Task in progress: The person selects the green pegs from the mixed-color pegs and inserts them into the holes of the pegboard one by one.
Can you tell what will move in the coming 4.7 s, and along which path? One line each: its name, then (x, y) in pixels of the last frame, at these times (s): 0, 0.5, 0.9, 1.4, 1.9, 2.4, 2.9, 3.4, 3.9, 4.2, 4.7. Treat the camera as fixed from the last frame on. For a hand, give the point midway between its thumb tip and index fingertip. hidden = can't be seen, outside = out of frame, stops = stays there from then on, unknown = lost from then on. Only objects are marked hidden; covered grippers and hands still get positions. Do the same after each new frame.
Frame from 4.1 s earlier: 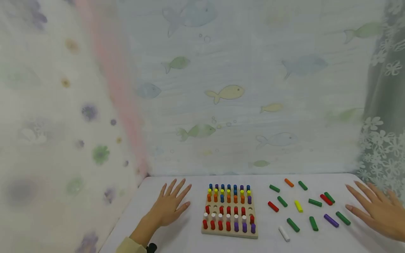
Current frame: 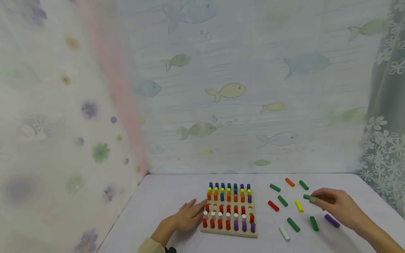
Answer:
green peg: (309, 197) (296, 196) (283, 195) (270, 197) (260, 199) (251, 200) (240, 201) (229, 200) (218, 201) (214, 201) (210, 201)
right hand: (307, 197) (294, 197) (281, 196) (267, 197) (256, 198) (247, 199) (237, 200) (227, 199) (216, 198) (211, 198) (207, 199)

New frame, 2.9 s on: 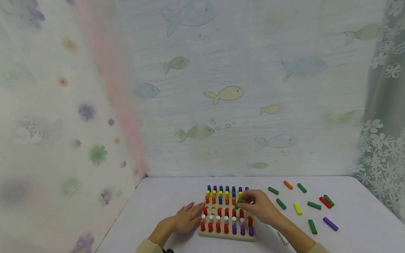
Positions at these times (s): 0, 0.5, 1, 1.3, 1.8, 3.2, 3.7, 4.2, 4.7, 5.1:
green peg: (239, 204) (228, 203) (216, 204) (212, 203) (208, 204) stops
right hand: (235, 202) (225, 201) (214, 201) (209, 201) (205, 201) (203, 203) (202, 204) (205, 205) (220, 202) (236, 200)

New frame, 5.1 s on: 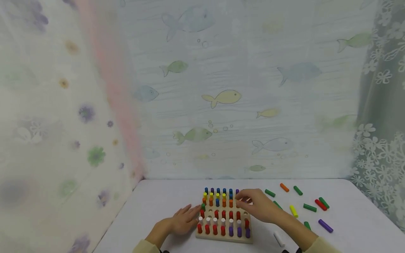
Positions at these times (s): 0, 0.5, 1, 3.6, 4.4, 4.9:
green peg: (324, 202) (324, 202) (324, 202) hidden (326, 199) (314, 194)
right hand: (233, 202) (249, 199) (263, 198) unknown

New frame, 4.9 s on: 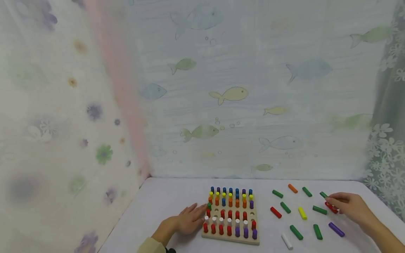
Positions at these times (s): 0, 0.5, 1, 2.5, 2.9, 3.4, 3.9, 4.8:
green peg: (325, 196) (310, 196) (300, 197) (258, 201) (251, 202) (240, 204) (232, 204) (222, 205)
right hand: (323, 198) (310, 194) (299, 194) (255, 199) (247, 200) (237, 202) (229, 202) (220, 201)

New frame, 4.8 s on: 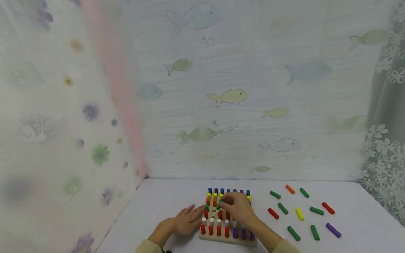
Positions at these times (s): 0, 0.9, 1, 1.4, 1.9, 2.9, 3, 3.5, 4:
right hand: (217, 202) (213, 207) (213, 207) (212, 206) (212, 207) (221, 201) (224, 200) (242, 197) (263, 196)

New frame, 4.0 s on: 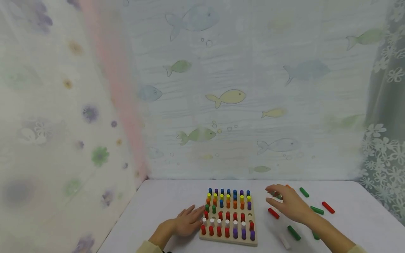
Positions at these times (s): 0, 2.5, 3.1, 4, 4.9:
green peg: (304, 192) hidden (288, 185) (251, 194) (230, 204)

